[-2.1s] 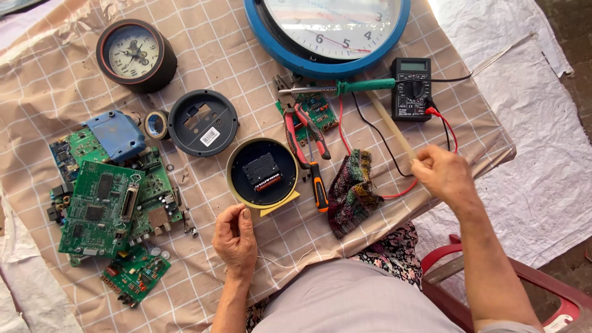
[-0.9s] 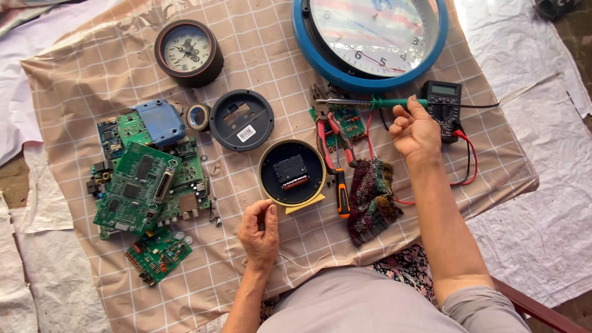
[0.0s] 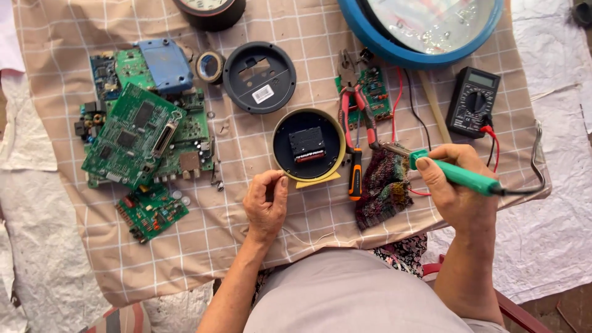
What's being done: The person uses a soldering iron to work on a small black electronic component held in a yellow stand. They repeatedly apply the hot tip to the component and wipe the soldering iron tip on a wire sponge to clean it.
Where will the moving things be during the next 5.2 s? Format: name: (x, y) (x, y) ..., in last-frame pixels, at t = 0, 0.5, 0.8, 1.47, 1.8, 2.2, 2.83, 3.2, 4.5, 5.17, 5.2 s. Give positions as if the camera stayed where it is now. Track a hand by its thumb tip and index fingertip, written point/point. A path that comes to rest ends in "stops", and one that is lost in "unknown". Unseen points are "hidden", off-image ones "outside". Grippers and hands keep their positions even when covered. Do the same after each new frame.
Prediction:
green soldering iron: (437, 167) (426, 203) (390, 191) (392, 187) (380, 189) (399, 187) (426, 149) stops
right hand: (424, 158)/(432, 156) (429, 203)/(431, 191) (387, 189)/(391, 184) (388, 186)/(392, 182) (373, 189)/(378, 184) (393, 185)/(394, 178) (425, 144)/(428, 139) stops

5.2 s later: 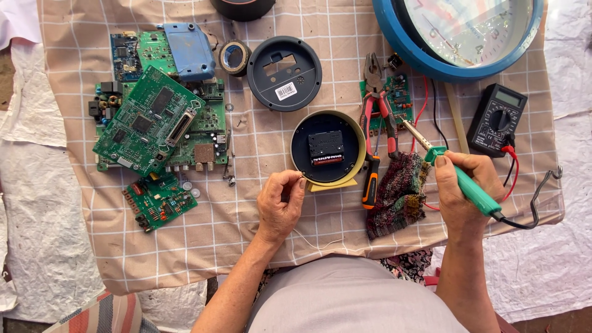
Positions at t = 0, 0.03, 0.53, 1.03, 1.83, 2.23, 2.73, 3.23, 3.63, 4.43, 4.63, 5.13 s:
green soldering iron: (446, 165) (446, 165) (447, 164) (449, 183) (382, 195) (385, 188) (463, 175) (455, 165) (449, 165) (415, 195) (393, 195) (390, 193)
right hand: (445, 156)/(450, 157) (446, 156)/(450, 157) (446, 157)/(452, 157) (449, 180)/(454, 176) (378, 190)/(382, 184) (379, 186)/(383, 183) (464, 167)/(469, 165) (457, 157)/(459, 157) (447, 154)/(453, 155) (414, 194)/(420, 184) (391, 194)/(397, 189) (387, 190)/(392, 186)

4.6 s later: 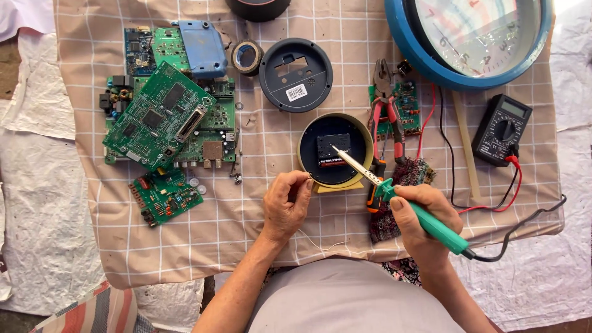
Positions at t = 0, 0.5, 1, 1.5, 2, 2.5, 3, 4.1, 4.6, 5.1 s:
green soldering iron: (399, 199) (397, 197) (400, 193) (404, 191) (405, 191) (454, 176) (476, 161) (442, 176) (445, 177) (432, 180)
thin solder wire: (309, 240) (309, 239) (308, 238) (309, 238) (311, 241) (309, 239) (310, 238) hidden (360, 127) (424, 152)
orange lighter: (404, 68) (404, 68) (404, 68) (404, 68) (404, 68) (404, 68) (404, 68) (394, 63) (390, 62) (438, 144)
left hand: (308, 181)/(307, 177) (309, 180)/(307, 176) (308, 179)/(307, 176) (308, 179)/(307, 176) (308, 180)/(307, 176) (308, 180)/(306, 176) (308, 180)/(306, 177) (399, 71)/(378, 70) (384, 73)/(365, 64) (427, 137)/(428, 124)
right hand: (397, 198)/(403, 193) (394, 193)/(398, 190) (399, 189)/(404, 187) (401, 184)/(406, 183) (403, 182)/(407, 181) (455, 169)/(457, 165) (476, 157)/(482, 149) (433, 185)/(443, 169) (435, 179)/(446, 168) (420, 184)/(433, 173)

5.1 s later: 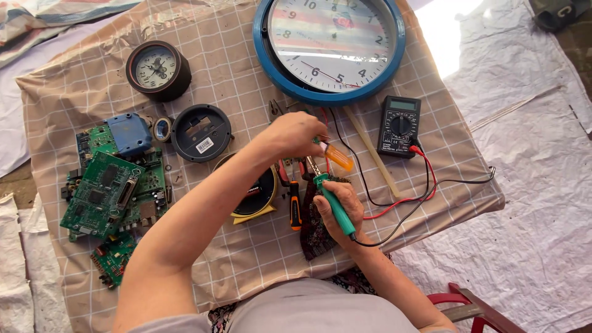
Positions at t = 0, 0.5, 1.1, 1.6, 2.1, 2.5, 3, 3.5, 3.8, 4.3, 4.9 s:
green soldering iron: (327, 191) (334, 187) (339, 176) (335, 171) (333, 172) (330, 172) (328, 182) (281, 220) stops
thin solder wire: (327, 166) (244, 216) (218, 292) (212, 291) stops
left hand: (323, 154)/(324, 142) (209, 155)/(199, 147) (192, 229)/(195, 221) (194, 227)/(196, 223) (197, 227)/(197, 223) stops
right hand: (318, 197)/(326, 184) (328, 192)/(334, 181) (336, 178)/(340, 168) (331, 169)/(335, 163) (327, 170)/(332, 164) (324, 170)/(330, 165) (325, 185)/(330, 178) (280, 226)/(282, 216) stops

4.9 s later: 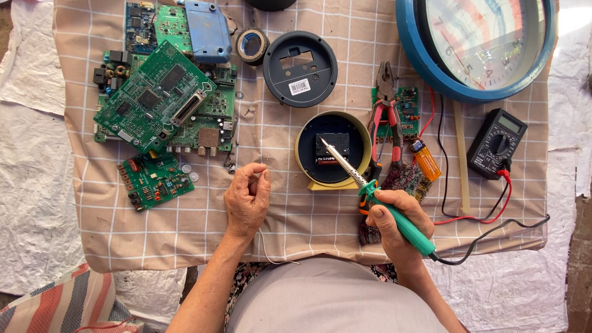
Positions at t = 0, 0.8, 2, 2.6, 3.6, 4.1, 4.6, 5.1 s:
green soldering iron: (379, 200) (378, 200) (444, 163) (437, 166) (408, 213) (407, 209) stops
right hand: (378, 207)/(381, 196) (372, 205)/(376, 196) (440, 161)/(445, 155) (430, 161)/(438, 157) (409, 219)/(411, 207) (404, 209)/(407, 203) stops

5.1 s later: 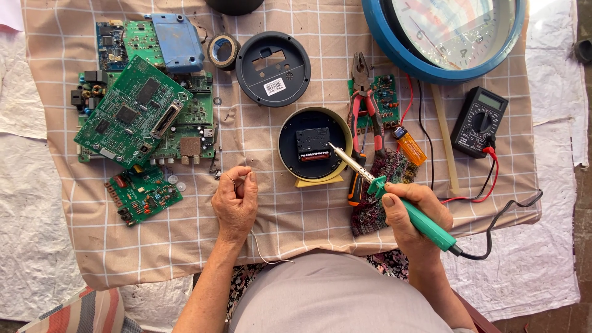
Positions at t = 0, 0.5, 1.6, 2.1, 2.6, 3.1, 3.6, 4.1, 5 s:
green soldering iron: (389, 196) (391, 196) (425, 146) (423, 147) (419, 148) (416, 148) (429, 176) (374, 197) (399, 191)
right hand: (389, 195)/(393, 189) (388, 194)/(392, 189) (421, 140)/(429, 137) (417, 142)/(425, 139) (413, 141)/(421, 139) (410, 143)/(418, 141) (435, 177)/(434, 170) (373, 198)/(376, 190) (399, 189)/(401, 181)

